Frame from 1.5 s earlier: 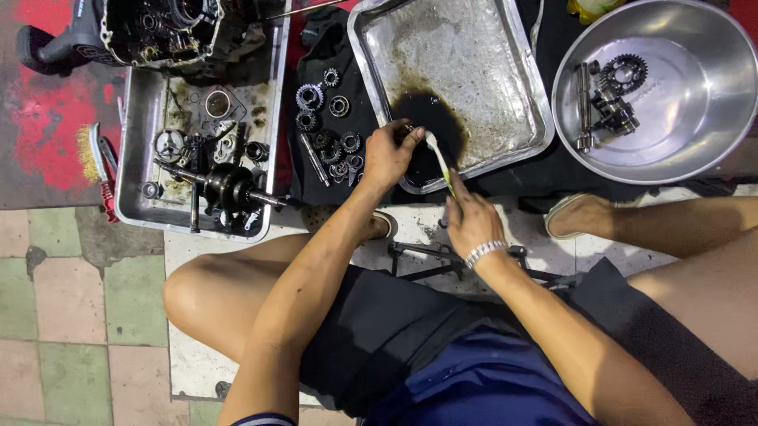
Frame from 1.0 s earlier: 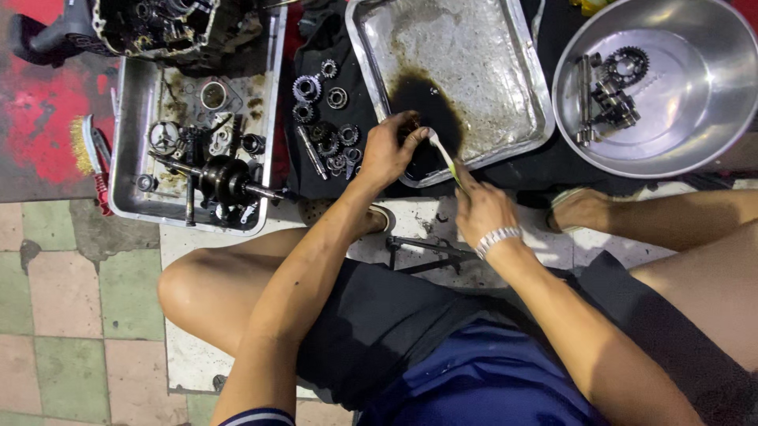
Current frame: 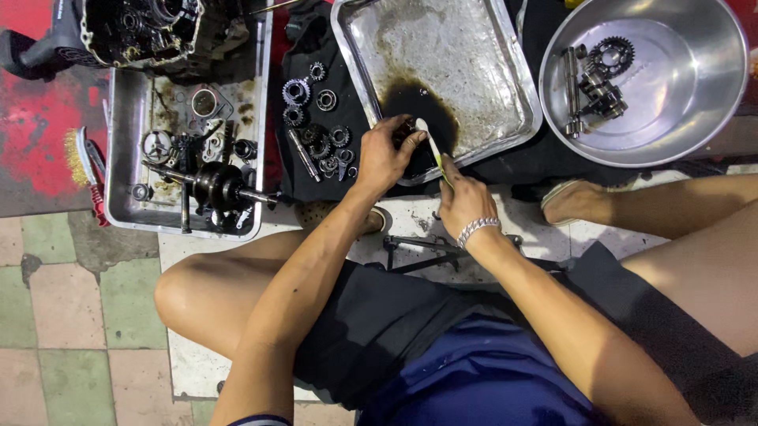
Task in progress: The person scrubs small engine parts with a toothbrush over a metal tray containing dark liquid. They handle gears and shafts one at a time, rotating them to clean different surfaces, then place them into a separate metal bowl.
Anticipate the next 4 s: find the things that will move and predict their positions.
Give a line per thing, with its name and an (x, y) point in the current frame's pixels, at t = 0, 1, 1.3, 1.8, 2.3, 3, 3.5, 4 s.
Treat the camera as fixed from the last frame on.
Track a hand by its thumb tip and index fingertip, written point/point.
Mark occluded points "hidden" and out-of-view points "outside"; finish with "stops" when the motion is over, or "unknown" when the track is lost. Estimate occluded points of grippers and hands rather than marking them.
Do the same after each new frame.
left hand: (425, 135)/(409, 118) (423, 147)/(415, 121) (422, 148)/(414, 122) (423, 148)/(413, 121) (423, 147)/(412, 120) (411, 144)/(408, 138) stops

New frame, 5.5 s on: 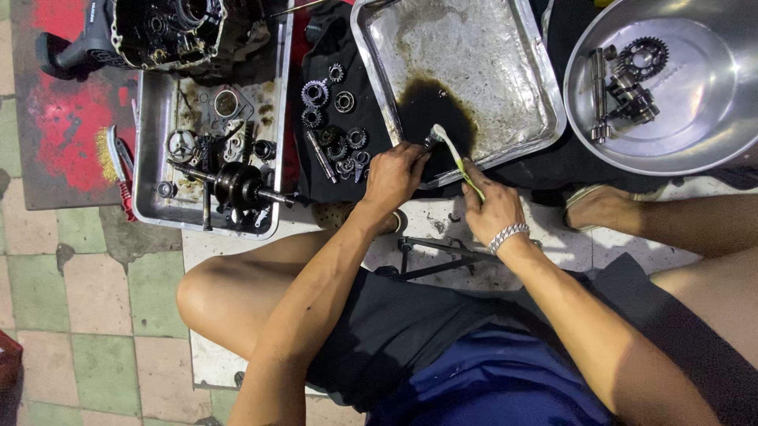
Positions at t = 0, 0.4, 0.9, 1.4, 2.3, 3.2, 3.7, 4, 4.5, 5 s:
left hand: (425, 157)/(423, 152) (425, 155)/(424, 150) (426, 158)/(426, 153) (416, 166)/(424, 154) (419, 155)/(420, 149) (418, 146)/(416, 141) (416, 143)/(414, 140) (412, 149)/(400, 134) (418, 156)/(405, 162) (413, 148)/(403, 156)
right hand: (467, 192)/(467, 166) (470, 197)/(467, 167) (467, 193)/(462, 161) (468, 195)/(460, 163) (462, 195)/(459, 167) (471, 190)/(465, 164) (462, 183)/(457, 166) (483, 179)/(480, 155) (468, 177)/(468, 160) (460, 174)/(458, 149)

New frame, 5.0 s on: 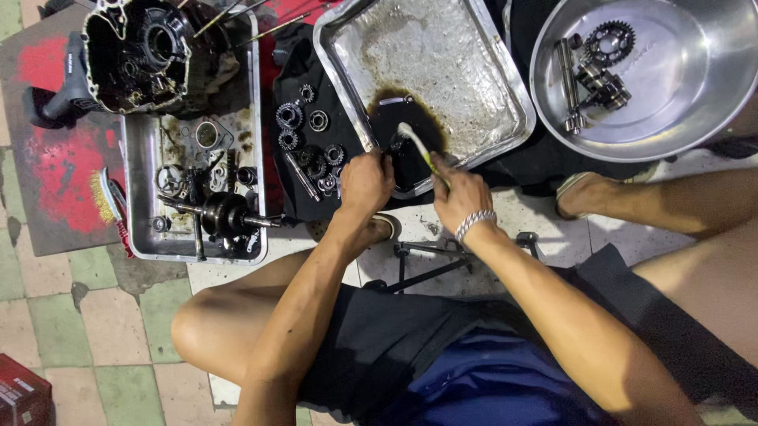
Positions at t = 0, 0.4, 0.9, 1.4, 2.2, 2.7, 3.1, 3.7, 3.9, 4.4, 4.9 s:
white and green toothbrush: (426, 156) (421, 161) (415, 174) (417, 163) (413, 173) (421, 164) (430, 163) (427, 168) (445, 140) (435, 137) (435, 162)
dark metal shaft assembly with round collar: (394, 147) (392, 152) (394, 154) (394, 153) (395, 157) (393, 155) (396, 151) (401, 163) (431, 140) (410, 124) (410, 146)
left hand: (389, 158)/(381, 166) (393, 162)/(387, 163) (391, 162)/(383, 165) (393, 163)/(385, 168) (392, 168)/(385, 174) (392, 168)/(386, 173) (391, 165)/(385, 171) (393, 174)/(402, 154) (425, 142)/(431, 151) (399, 129)/(397, 147) (387, 131)/(385, 151)
right hand: (436, 180)/(433, 155) (434, 186)/(430, 156) (432, 202)/(429, 174) (433, 195)/(429, 166) (434, 203)/(431, 173) (435, 191)/(432, 165) (440, 184)/(437, 163) (442, 201)/(447, 189) (453, 174)/(461, 155) (456, 163)/(466, 165) (448, 184)/(451, 164)

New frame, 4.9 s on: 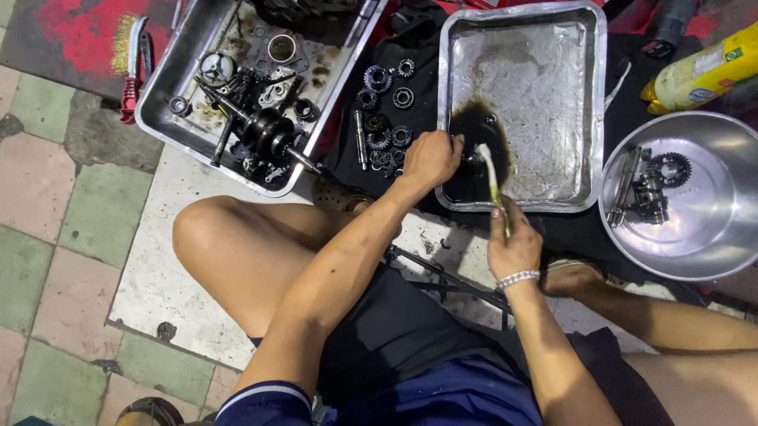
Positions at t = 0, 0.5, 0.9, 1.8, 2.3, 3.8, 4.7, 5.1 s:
white and green toothbrush: (494, 186) (477, 186) (484, 200) (487, 194) (502, 202) (492, 178) (499, 188) (504, 186)
left hand: (462, 137)/(445, 154) (460, 136)/(446, 149) (467, 143)/(452, 157) (475, 147)/(459, 160) (477, 152)/(460, 164) (480, 152)/(462, 162) (469, 160)/(465, 152) (455, 169)/(452, 160)
right hand: (498, 211)/(504, 195) (483, 220)/(491, 193) (488, 227)/(495, 203) (490, 226)/(496, 203) (505, 226)/(513, 207) (493, 214)/(499, 196) (503, 211)/(506, 196) (507, 210)/(512, 195)

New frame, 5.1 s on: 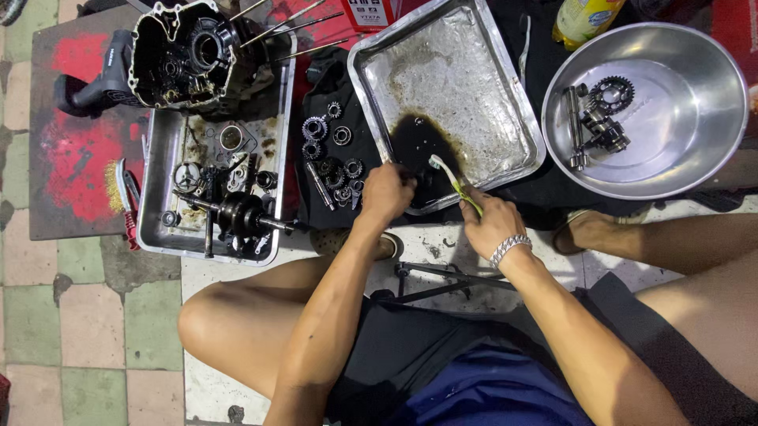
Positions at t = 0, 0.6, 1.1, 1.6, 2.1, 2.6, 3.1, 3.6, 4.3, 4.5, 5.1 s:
white and green toothbrush: (455, 182) (463, 172) (452, 168) (444, 172) (443, 176) (455, 168) (455, 166) (455, 170) (443, 176) (449, 185) (445, 179)
dark metal shaft assembly with round collar: (419, 175) (416, 158) (419, 156) (417, 163) (414, 162) (419, 147) (421, 146) (424, 147) (555, 118) (584, 129) (568, 121)
left hand: (412, 182)/(407, 175) (406, 164)/(412, 162) (402, 164)/(410, 164) (407, 166)/(413, 164) (403, 166)/(409, 163) (409, 165)/(408, 153) (412, 161)/(409, 150) (407, 158)/(405, 146) (542, 126)/(546, 108) (578, 136)/(563, 126) (552, 128)/(553, 120)
right hand: (464, 203)/(467, 187) (473, 197)/(475, 176) (458, 203)/(460, 177) (451, 200)/(454, 175) (449, 197)/(452, 171) (462, 192)/(464, 175) (463, 193)/(465, 177) (463, 194)/(465, 179) (454, 214)/(451, 214) (450, 220)/(448, 215) (454, 208)/(455, 205)

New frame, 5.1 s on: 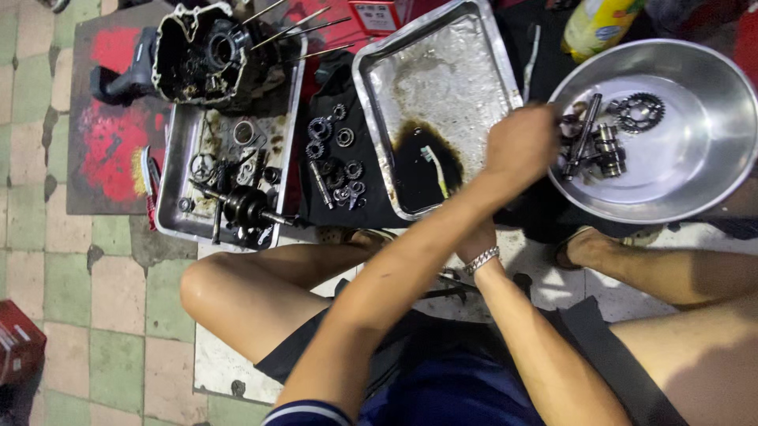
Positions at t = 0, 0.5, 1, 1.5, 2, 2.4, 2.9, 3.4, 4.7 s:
white and green toothbrush: (441, 178) (437, 170) (430, 170) (435, 173) (451, 170) (450, 168) (450, 169) (439, 178) (428, 166)
dark oily gear: (334, 173) (334, 173) (339, 164) (342, 159) (413, 170) (426, 173) (423, 171) (419, 162) (415, 145)
left hand: (545, 134)/(548, 126) (323, 172)/(316, 164) (335, 170)/(327, 154) (344, 149)/(346, 146) (409, 175)/(408, 158) (423, 192)/(417, 167) (418, 186)/(411, 151) (421, 176)/(411, 153) (413, 162)/(403, 148)
right hand: (447, 207)/(450, 204) (443, 192)/(450, 180) (438, 198)/(445, 187) (442, 197)/(450, 185) (454, 192)/(461, 181) (454, 192)/(460, 181) (454, 192)/(463, 180) (447, 201)/(454, 183) (447, 195)/(438, 167)

